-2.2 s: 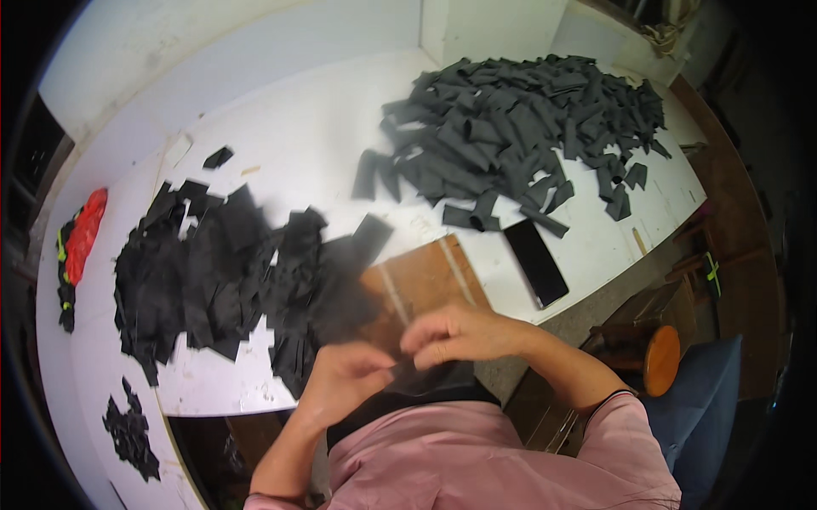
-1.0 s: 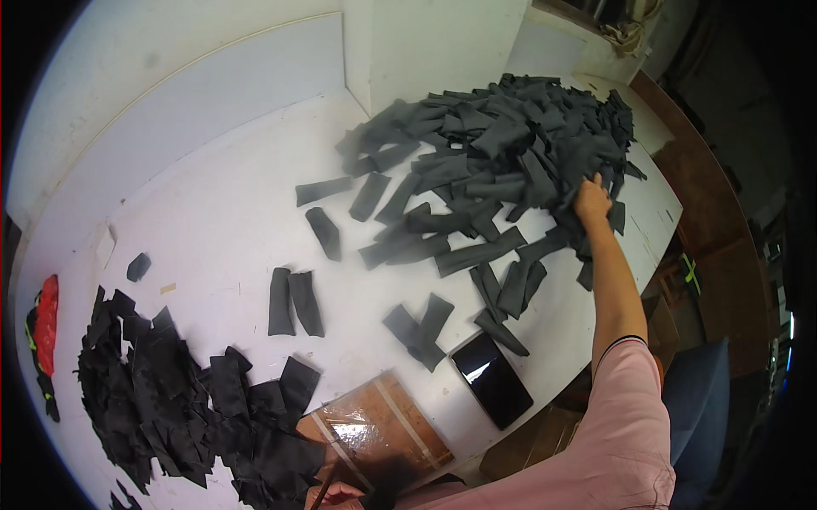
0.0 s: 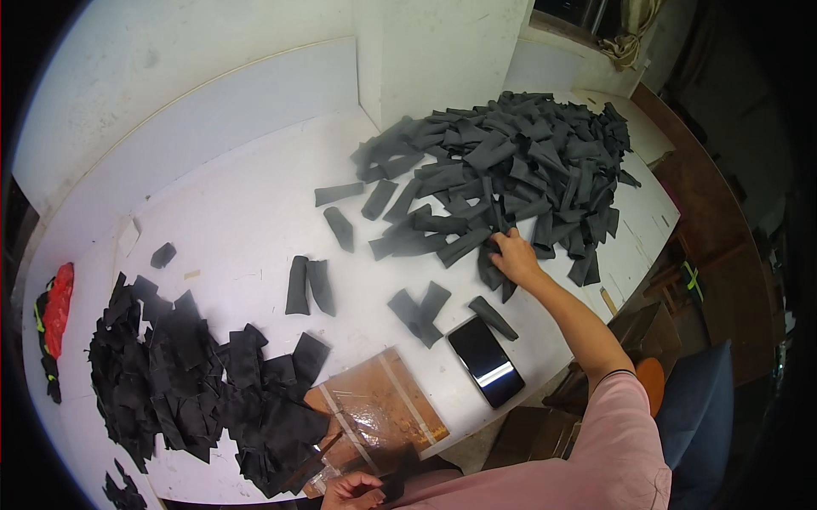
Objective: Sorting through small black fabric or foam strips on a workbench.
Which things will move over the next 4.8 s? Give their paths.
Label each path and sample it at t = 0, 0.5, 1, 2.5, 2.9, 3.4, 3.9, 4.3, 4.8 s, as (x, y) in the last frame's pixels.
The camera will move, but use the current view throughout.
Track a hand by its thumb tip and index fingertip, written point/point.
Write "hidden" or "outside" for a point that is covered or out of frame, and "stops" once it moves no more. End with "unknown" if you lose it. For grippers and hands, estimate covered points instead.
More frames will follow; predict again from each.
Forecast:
black fabric sleeve: (396, 486) (391, 443) hidden (311, 501) (270, 480) (334, 479) (297, 470) (292, 461) (335, 454)
left hand: (382, 492)/(382, 488) (368, 472)/(368, 470) (361, 461)/(357, 462) (307, 502)/(297, 479) (254, 476)/(250, 457) (313, 492)/(289, 440) (288, 477)/(281, 461) (309, 478)/(299, 453) (331, 458)/(328, 449)
right hand: (492, 259)/(493, 236) (500, 197)/(503, 186) (361, 471)/(363, 457) (311, 490)/(319, 486) (272, 461)/(292, 470) (306, 447)/(326, 454) (305, 464)/(312, 442) (314, 463)/(325, 449) (329, 448)/(324, 438)

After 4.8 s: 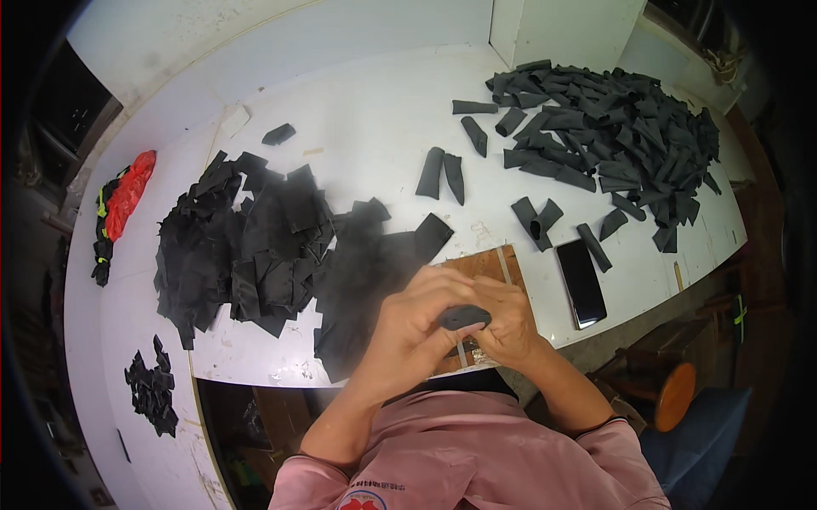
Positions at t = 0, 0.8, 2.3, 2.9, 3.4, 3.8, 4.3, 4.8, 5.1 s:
black fabric sleeve: (465, 317) (429, 311) hidden hidden hidden hidden hidden hidden hidden
black fabric sleeve: hidden hidden (390, 358) (444, 350) (448, 345) (453, 336) (441, 358) (438, 332) (436, 336)
left hand: (469, 313)/(468, 304) (400, 317)/(413, 301) (385, 330)/(374, 299) (423, 359)/(420, 356) (428, 344)/(426, 347) (425, 348)/(422, 351) (433, 362)/(431, 364) (434, 331)/(427, 322) (429, 331)/(427, 332)
right hand: (454, 314)/(450, 305) (445, 324)/(462, 318) (421, 386)/(434, 343) (442, 345)/(455, 342) (463, 357)/(471, 361) (460, 359)/(465, 360) (436, 372)/(444, 353) (455, 335)/(455, 326) (446, 342)/(447, 336)

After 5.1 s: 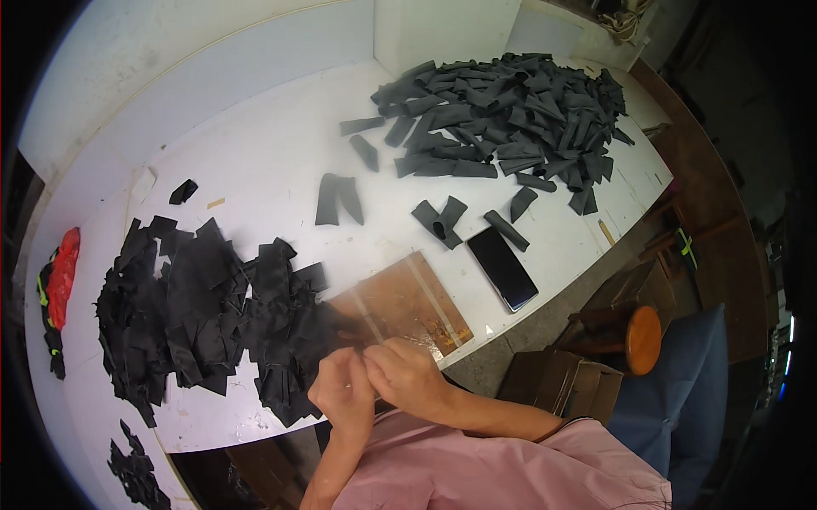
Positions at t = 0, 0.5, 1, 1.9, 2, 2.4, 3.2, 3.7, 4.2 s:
black fabric sleeve: (361, 359) (361, 366) (381, 405) (337, 349) (352, 338) (349, 341) (353, 344) (328, 336) (369, 323)
left hand: (354, 355)/(353, 356) (352, 371)/(348, 355) (364, 408)/(366, 374) (320, 346)/(337, 301) (326, 334)/(340, 297) (319, 343)/(329, 309) (324, 347)/(336, 312) (326, 349)/(322, 346) (382, 331)/(376, 323)
right hand: (373, 362)/(371, 355) (371, 362)/(367, 359) (375, 366)/(377, 375) (350, 311)/(358, 331) (357, 309)/(365, 331) (344, 317)/(355, 335) (347, 320)/(359, 334) (358, 356)/(368, 327) (372, 338)/(369, 327)

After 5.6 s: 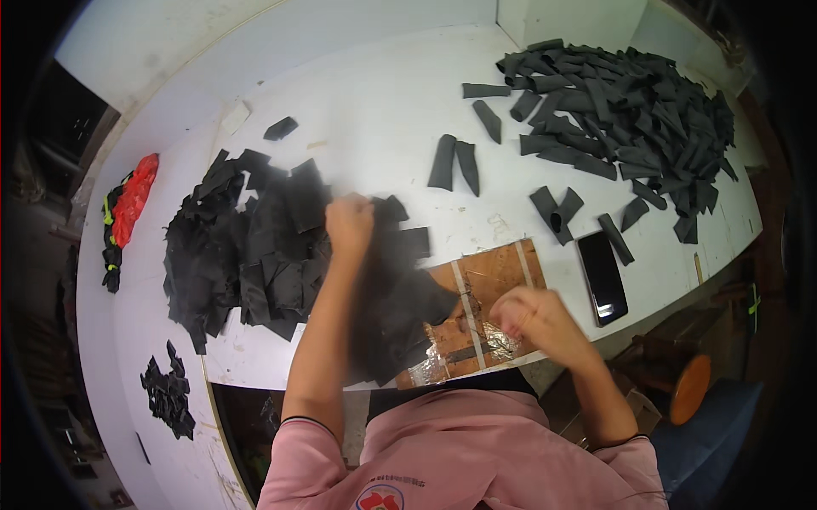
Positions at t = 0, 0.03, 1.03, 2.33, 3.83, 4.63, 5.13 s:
black fabric sleeve: hidden hidden (479, 350) (447, 343) (455, 319) (455, 322) (439, 319)
left hand: (369, 205)/(362, 203) (365, 202)/(358, 199) (442, 338)/(432, 328) (440, 342)/(438, 337) (422, 323)/(455, 287) (430, 325)/(442, 287) (437, 336)/(434, 328)
right hand: (506, 302)/(498, 311) (498, 319)/(493, 325) (473, 347)/(479, 340) (465, 346)/(462, 338) (475, 298)/(475, 314) (459, 302)/(463, 314) (461, 336)/(478, 319)

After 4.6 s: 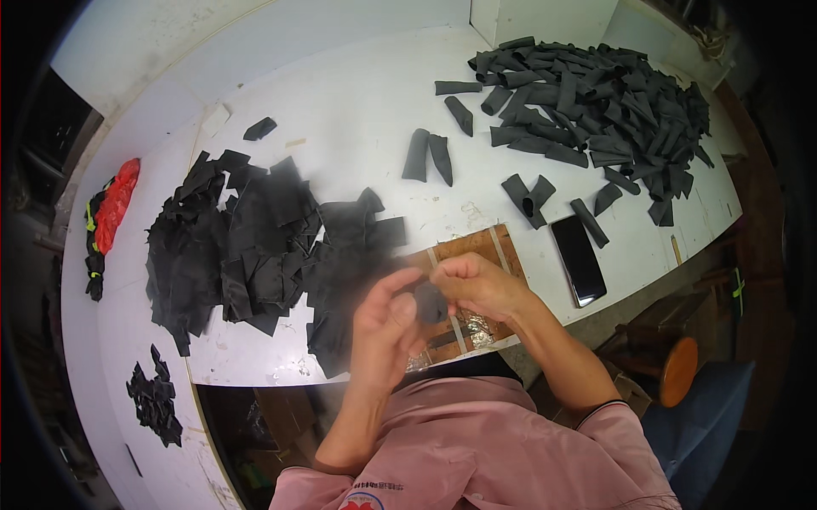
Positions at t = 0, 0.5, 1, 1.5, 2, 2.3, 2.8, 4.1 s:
black fabric sleeve: (430, 303) (413, 299) (461, 305) (412, 301) (420, 306) (544, 84) hidden hidden
black fabric sleeve: hidden hidden hidden hidden hidden (285, 188) (275, 195) (444, 326)
left hand: (404, 306)/(415, 269) (411, 314)/(408, 307) (468, 307)/(459, 297) (386, 305)/(398, 291) (390, 299)/(401, 298) (329, 209)/(319, 200) (286, 211)/(275, 208) (410, 346)/(409, 341)
right hand: (433, 284)/(438, 296) (436, 317)/(453, 299) (449, 308)/(452, 300) (435, 315)/(454, 301) (430, 320)/(453, 313) (516, 139)/(493, 170) (431, 351)/(430, 349) (456, 327)/(443, 318)

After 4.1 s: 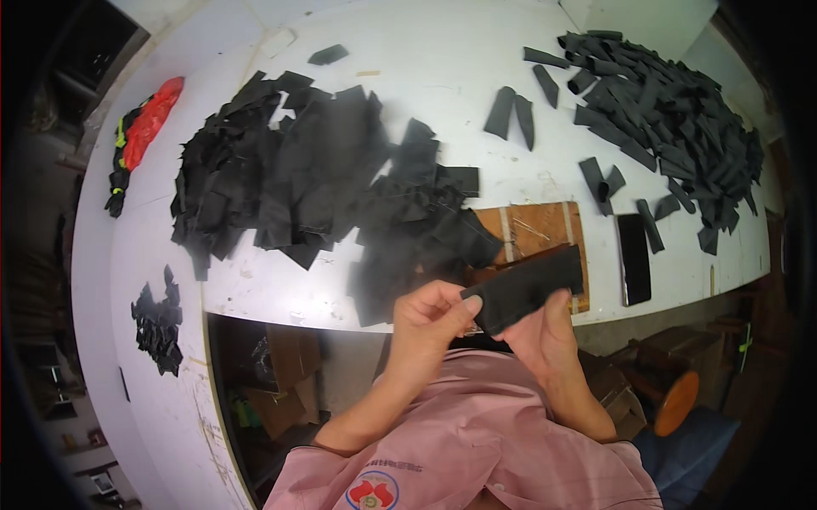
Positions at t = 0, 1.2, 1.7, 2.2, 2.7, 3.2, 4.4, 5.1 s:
black fabric sleeve: (523, 288) (531, 282) (489, 308) (483, 300) (471, 309) (486, 362) (534, 281) (515, 260)
left hand: (479, 304)/(478, 299) (484, 315)/(483, 301) (476, 310)/(475, 301) (479, 307)/(477, 298) (461, 304)/(458, 282) (474, 371)/(502, 307) (507, 228)/(545, 230) (516, 263)/(517, 222)
right hand: (534, 292)/(520, 280) (515, 284)/(502, 278) (490, 316)/(501, 300) (483, 303)/(490, 291) (484, 310)/(484, 315) (493, 347)/(498, 351) (562, 231)/(555, 256) (524, 239)/(522, 253)

